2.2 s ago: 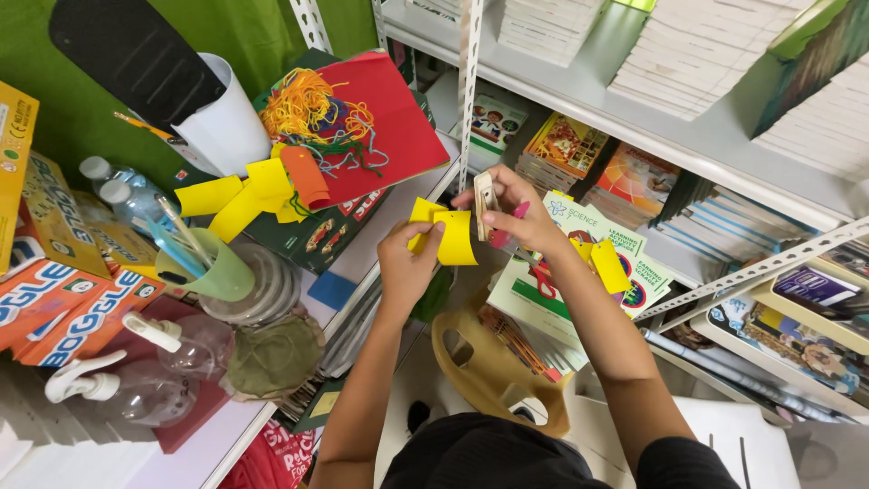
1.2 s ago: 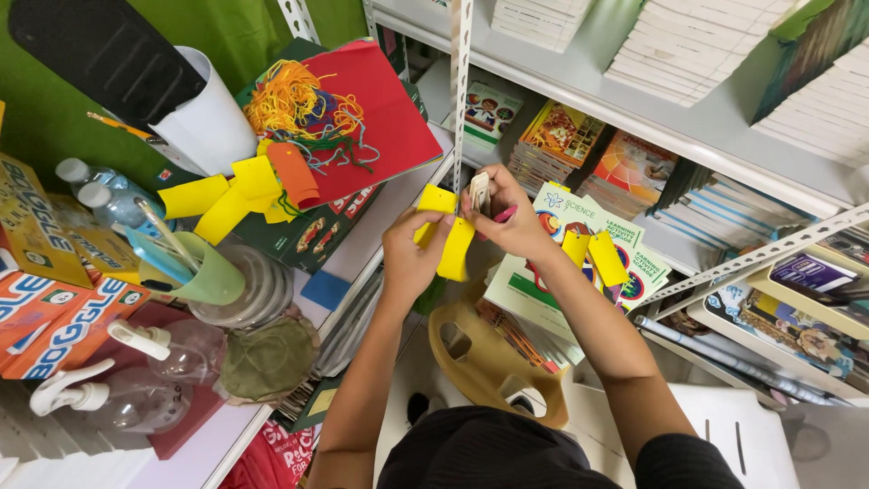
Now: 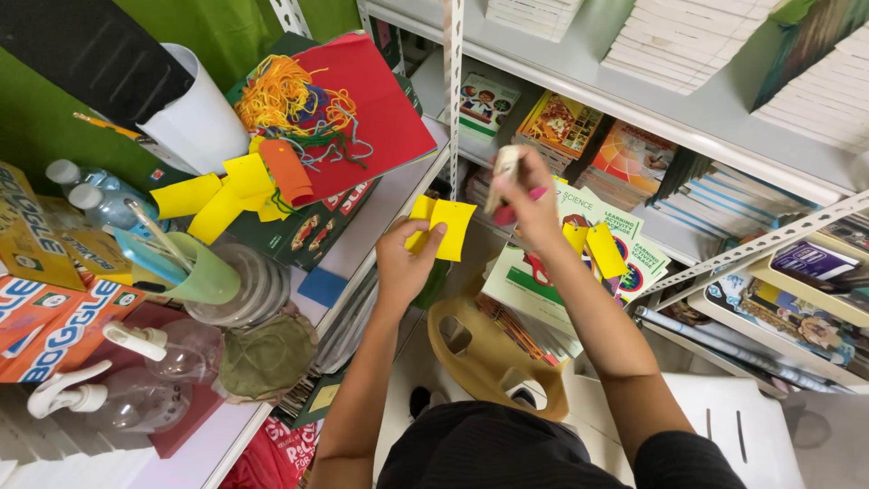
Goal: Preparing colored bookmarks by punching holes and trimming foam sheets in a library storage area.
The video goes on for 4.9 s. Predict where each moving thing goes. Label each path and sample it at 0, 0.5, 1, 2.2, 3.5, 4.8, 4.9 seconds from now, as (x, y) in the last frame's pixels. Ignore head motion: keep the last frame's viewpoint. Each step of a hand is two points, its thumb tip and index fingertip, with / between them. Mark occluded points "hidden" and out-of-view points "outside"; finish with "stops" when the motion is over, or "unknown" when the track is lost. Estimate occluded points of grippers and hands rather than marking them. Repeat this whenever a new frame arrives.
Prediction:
pink and white hole punch: (505, 186) (501, 180) (494, 184) (491, 192) (523, 164) (591, 246) (590, 243)
yellow foam tag: (451, 230) (462, 230) (457, 233) (459, 235) (468, 229) (589, 271) (589, 271)
yellow foam tag: (422, 212) (435, 211) (431, 211) (439, 211) (437, 213) (532, 239) (527, 237)
left hand: (442, 227)/(432, 229) (453, 227)/(442, 227) (447, 228)/(437, 227) (458, 229)/(444, 227) (456, 230)/(445, 226) (522, 256)/(531, 251) (514, 248)/(523, 220)
right hand: (493, 184)/(501, 161) (526, 181)/(518, 133) (519, 197)/(507, 138) (518, 204)/(501, 153) (552, 153)/(540, 125) (626, 224)/(601, 222) (633, 222)/(602, 215)

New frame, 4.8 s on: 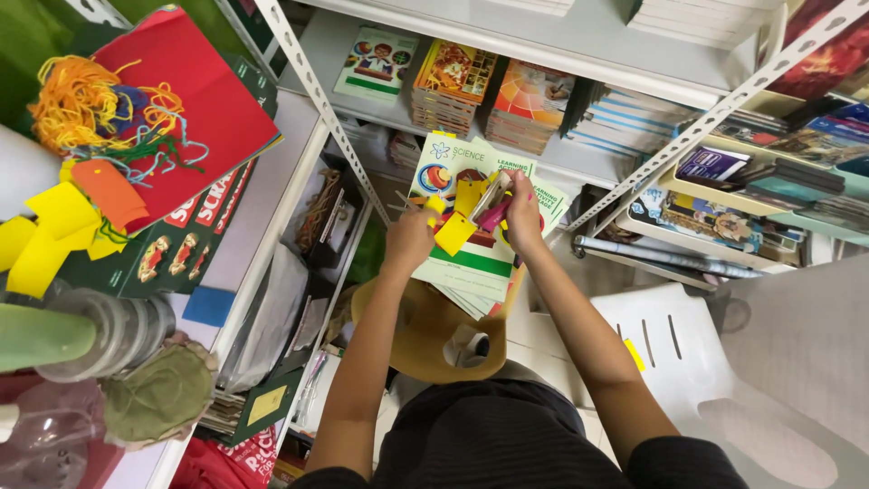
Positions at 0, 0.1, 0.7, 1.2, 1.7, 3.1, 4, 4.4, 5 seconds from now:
pink and white hole punch: (494, 202) (492, 200) (467, 187) (473, 189) (458, 196) (504, 162) (528, 195) (512, 192) (353, 234)
yellow foam tag: (434, 208) (427, 208) (430, 226) (437, 229) (430, 233) (430, 226) (466, 244) stops
left hand: (427, 227)/(437, 219) (416, 221)/(419, 191) (425, 230)/(419, 219) (434, 228)/(428, 215) (432, 225)/(417, 201) (427, 228)/(416, 211) (461, 238)/(450, 235) (413, 215)/(410, 210) (318, 235)/(328, 226)
right hand: (520, 175)/(501, 176) (525, 172)/(499, 169) (504, 179)/(485, 152) (522, 192)/(503, 145) (507, 200)/(485, 150) (561, 132)/(524, 117) (559, 166)/(538, 165) (548, 162)/(527, 156) (380, 202)/(359, 187)

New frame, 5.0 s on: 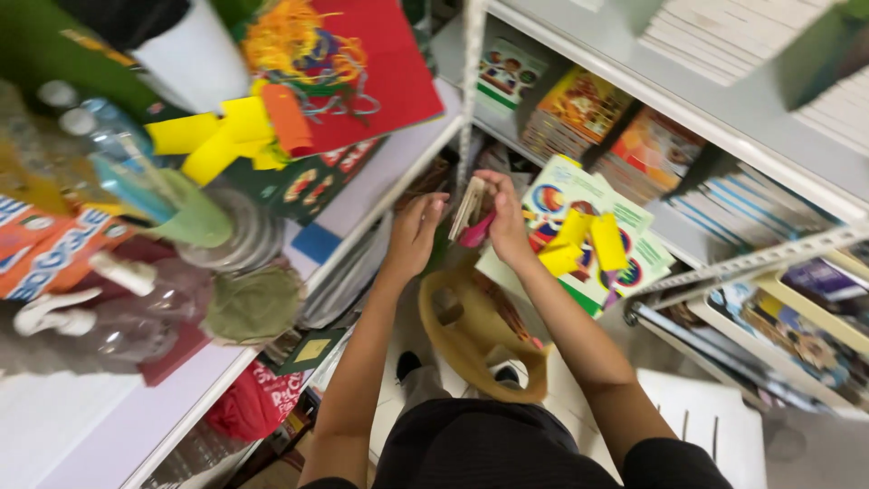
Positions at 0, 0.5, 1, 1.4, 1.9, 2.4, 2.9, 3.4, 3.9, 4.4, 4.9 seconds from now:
pink and white hole punch: (472, 212) (361, 186) (322, 73) (315, 60) (319, 83) stops
yellow foam tag: (247, 118) (247, 118) (247, 118) (247, 118) (247, 118) (247, 118) (247, 118) (247, 118) (247, 118) (247, 90) (289, 98)
light blue yarn piece: (364, 98) (364, 98) (371, 96) (376, 95) (381, 94) (389, 132) (439, 183) hidden hidden hidden hidden
left hand: (436, 203)/(444, 198) (378, 215)/(353, 165) (309, 168)/(293, 147) (312, 160)/(299, 141) (312, 159)/(300, 142) (317, 159)/(305, 142) (327, 163)/(317, 147) (291, 169)/(285, 155) (275, 167)/(269, 154) (266, 166)/(258, 154) (258, 136)/(247, 125)
right hand: (506, 191)/(483, 173) (365, 192)/(379, 145) (317, 88)/(349, 42) (305, 77)/(347, 49) (380, 78)/(390, 75) (406, 129)/(399, 126) (448, 187)/(451, 186) (342, 146)/(346, 137) (286, 155)/(278, 122) (277, 120)/(266, 108) (325, 128)/(309, 109)

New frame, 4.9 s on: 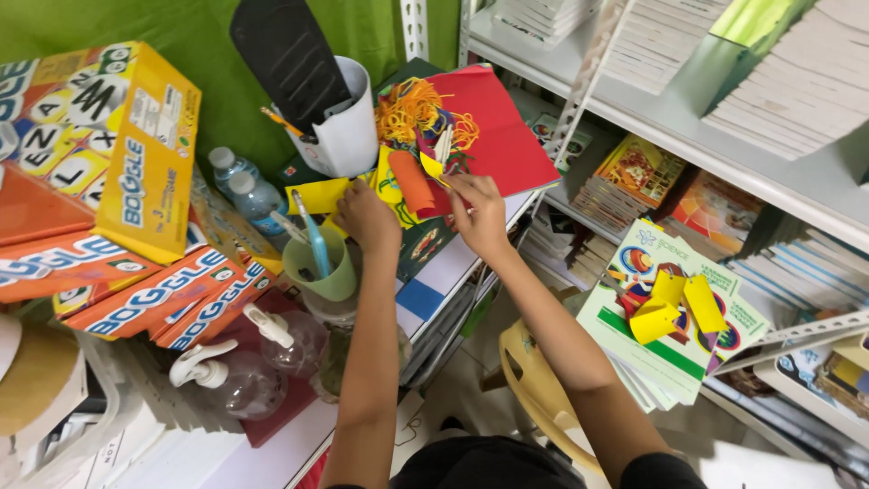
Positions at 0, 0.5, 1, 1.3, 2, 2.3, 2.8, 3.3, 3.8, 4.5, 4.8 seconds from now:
yellow foam tag: (433, 167) (448, 173) (442, 202) (464, 233) (569, 267) (621, 266) (667, 260) (666, 252) (664, 251) (646, 252) (647, 254)
yellow foam tag: (367, 182) (396, 174) (428, 203) (450, 236) (550, 290) (543, 259) (608, 256) (604, 264) (615, 280) (612, 286) (612, 288)
light blue yarn piece: hidden hidden hidden hidden hidden hidden (629, 263) (630, 269) (636, 275) (634, 279) (640, 282)
left hand: (372, 198)/(363, 188) (392, 189)/(388, 180) (423, 211)/(429, 208) (447, 234)/(452, 231) (538, 262)/(539, 259) (529, 250)/(542, 252) (622, 268)/(624, 254) (620, 273)/(628, 261) (629, 281)/(630, 282) (628, 285)/(630, 288) (626, 297)/(631, 299)
right hand: (454, 193)/(445, 176) (462, 206)/(454, 179) (455, 248)/(442, 217) (494, 214)/(486, 205) (580, 252)/(577, 248) (639, 251)/(640, 245) (643, 288)/(651, 283) (637, 293)/(651, 283) (645, 287)/(655, 275) (642, 293)/(658, 283) (646, 297)/(663, 288)

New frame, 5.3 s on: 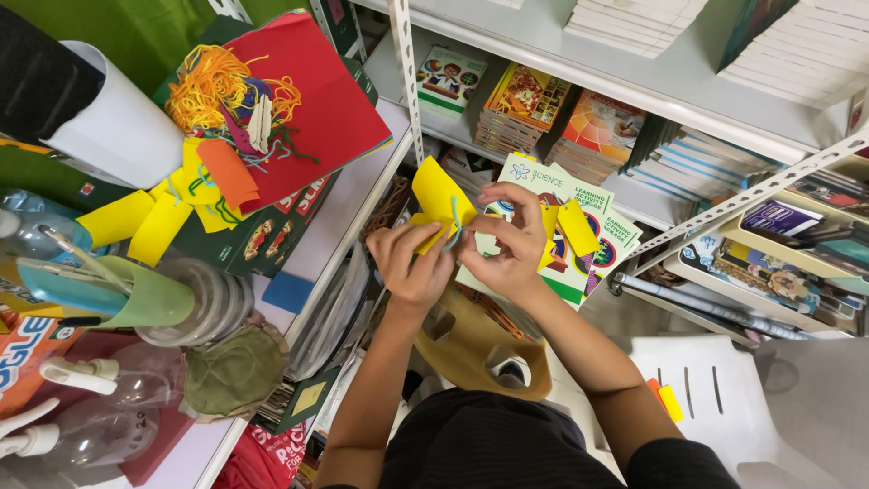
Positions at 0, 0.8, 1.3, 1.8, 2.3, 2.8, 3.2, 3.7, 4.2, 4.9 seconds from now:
yellow foam tag: (440, 190) (436, 190) (448, 194) (440, 191) (442, 194) (441, 198) (446, 188) (457, 195) (438, 187) (439, 202)
yellow foam tag: (429, 232) (431, 230) (430, 233) (435, 230) (440, 230) (438, 233) (439, 221) (437, 215) (436, 213) (418, 224)
left hand: (437, 235)/(446, 231) (444, 235)/(445, 229) (452, 233)/(449, 226) (452, 232)/(451, 230) (451, 230)/(450, 227) (454, 230)/(449, 228) (457, 222)/(452, 219) (468, 215)/(454, 214) (453, 214)/(448, 211) (442, 217)/(434, 216)
right hand: (465, 237)/(469, 225) (466, 230)/(469, 222) (472, 229)/(476, 221) (470, 231)/(475, 215) (470, 227)/(474, 217) (471, 232)/(472, 219) (469, 215)/(474, 206) (481, 212)/(482, 204) (470, 207)/(465, 196) (463, 208)/(465, 200)

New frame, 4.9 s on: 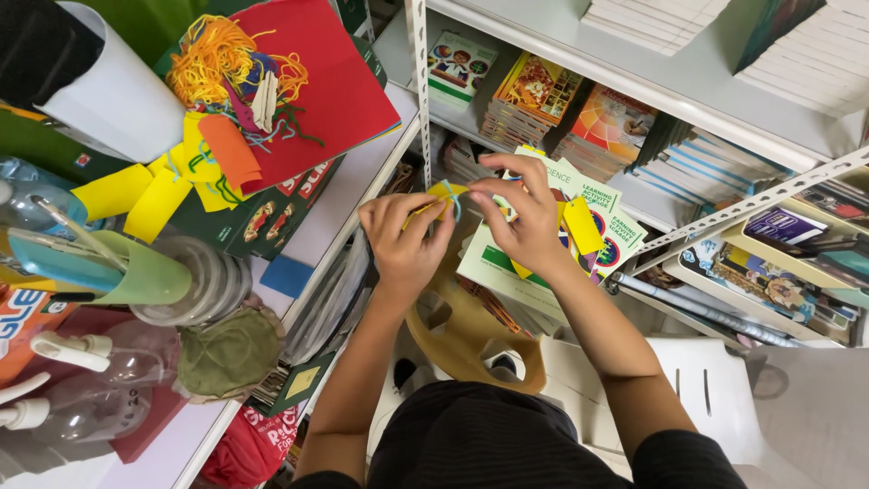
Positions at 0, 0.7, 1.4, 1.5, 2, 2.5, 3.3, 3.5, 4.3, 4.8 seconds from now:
yellow foam tag: (447, 190) (410, 198) (424, 211) (404, 238) (444, 245) (436, 215) (438, 234) (449, 230) (452, 217) (450, 224)
yellow foam tag: (424, 212) (413, 221) (406, 224) (408, 216) (420, 236) (421, 230) (418, 218) (425, 229) stops
light blue yarn piece: (452, 198) (433, 203) (431, 212) (434, 218) (442, 226) (443, 224) (442, 213) stops
left hand: (449, 206)/(441, 205) (426, 223)/(419, 228) (430, 224)/(420, 221) (430, 225)/(418, 219) (434, 226)/(433, 220) (438, 223)/(435, 217) (435, 216)/(431, 213) (427, 212)/(428, 210) (436, 212)/(436, 210) (436, 212)/(434, 207)
right hand: (471, 198)/(474, 190) (445, 219)/(446, 208) (444, 224)/(444, 214) (445, 220)/(445, 208) (451, 224)/(446, 214) (448, 222)/(450, 214) (452, 222)/(449, 207) (449, 216)/(451, 206) (453, 212)/(451, 194) (453, 216)/(450, 205)

